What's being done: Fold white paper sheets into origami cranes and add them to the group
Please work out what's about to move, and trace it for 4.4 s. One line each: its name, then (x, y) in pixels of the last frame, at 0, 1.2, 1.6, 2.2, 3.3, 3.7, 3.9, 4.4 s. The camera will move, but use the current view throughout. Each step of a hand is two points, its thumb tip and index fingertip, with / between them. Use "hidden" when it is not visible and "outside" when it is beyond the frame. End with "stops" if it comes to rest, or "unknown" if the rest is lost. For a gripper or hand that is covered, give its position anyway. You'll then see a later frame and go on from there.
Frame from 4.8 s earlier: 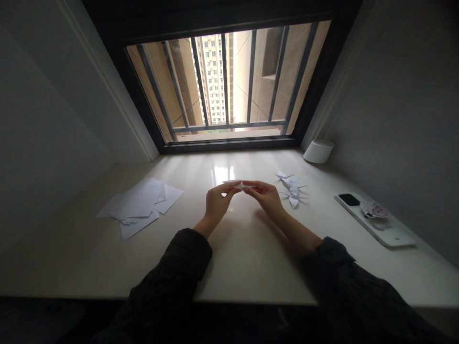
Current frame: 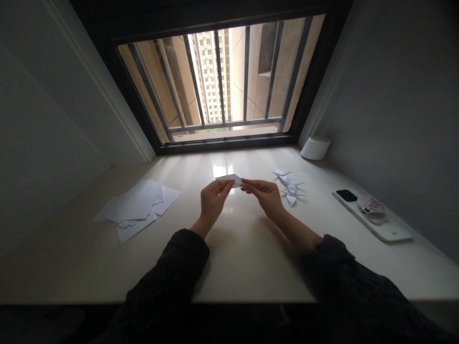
left hand: (233, 185)/(233, 181) (234, 186)/(234, 182) (234, 186)/(234, 182) (233, 184)/(221, 184) (230, 182)/(217, 176) (233, 183)/(219, 169) (236, 186)/(221, 171) (232, 182)/(233, 183)

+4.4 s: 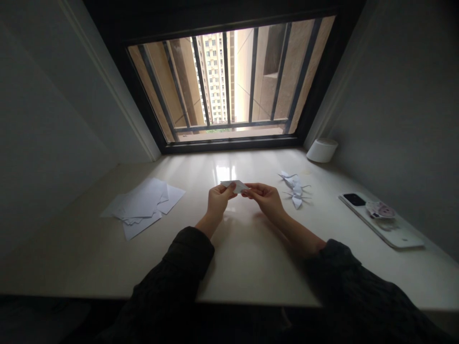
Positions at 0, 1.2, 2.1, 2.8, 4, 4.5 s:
left hand: (237, 183)/(237, 183) (240, 189)/(244, 183) (241, 192)/(243, 184) (241, 191)/(241, 187) (238, 186)/(237, 183) (238, 186)/(237, 183)

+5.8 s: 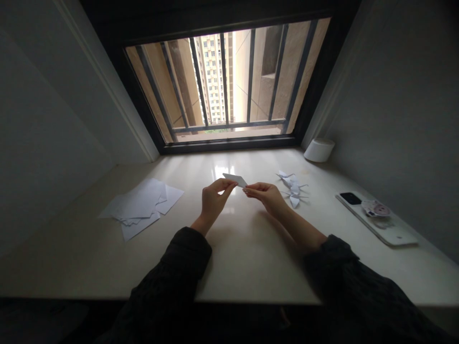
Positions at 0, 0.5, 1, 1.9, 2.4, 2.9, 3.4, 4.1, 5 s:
left hand: (236, 186)/(236, 184) (235, 186)/(234, 183) (236, 186)/(235, 183) (237, 186)/(236, 184) (237, 184)/(231, 181) (239, 187)/(222, 183) (238, 184)/(226, 175) (238, 184)/(226, 172) (229, 182)/(224, 168)
right hand: (245, 191)/(247, 188) (246, 189)/(247, 186) (246, 188)/(246, 184) (246, 187)/(246, 184) (247, 188)/(248, 180) (248, 186)/(252, 185) (247, 188)/(249, 183) (244, 189)/(245, 177) (244, 189)/(241, 177)

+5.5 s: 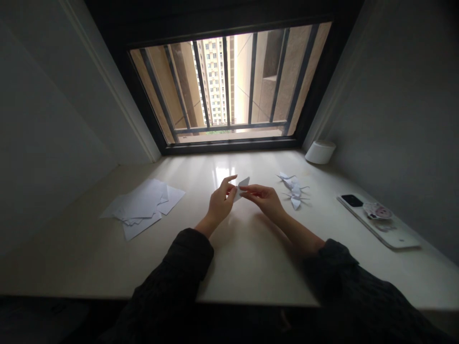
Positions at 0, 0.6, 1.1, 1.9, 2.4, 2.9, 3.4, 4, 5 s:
folded white paper piece: (241, 188) (243, 192) (243, 192) (244, 186) (244, 187) (247, 186) (248, 186) stops
left hand: (237, 189)/(238, 177) (241, 189)/(239, 183) (240, 189)/(237, 188) (235, 184)/(232, 177) (241, 191)/(240, 183) (242, 192)/(242, 187) (243, 192)/(242, 186) (241, 189)/(237, 177) (240, 186)/(240, 181)
right hand: (243, 195)/(240, 189) (243, 198)/(241, 186) (244, 199)/(242, 186) (246, 194)/(245, 182) (245, 195)/(244, 183) (246, 193)/(245, 188) (248, 190)/(247, 186) stops

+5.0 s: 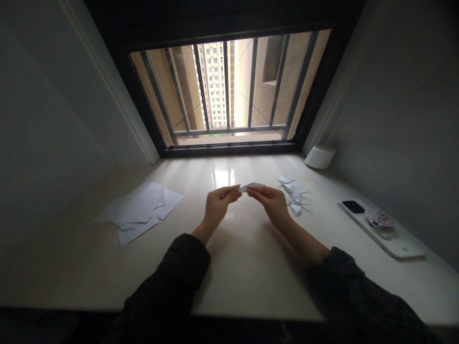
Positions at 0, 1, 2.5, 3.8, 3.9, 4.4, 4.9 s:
left hand: (239, 191)/(239, 185) (245, 196)/(240, 185) (244, 196)/(243, 187) (240, 195)/(241, 204) (240, 193)/(242, 203) (246, 198)/(246, 204) (244, 198)/(244, 202)

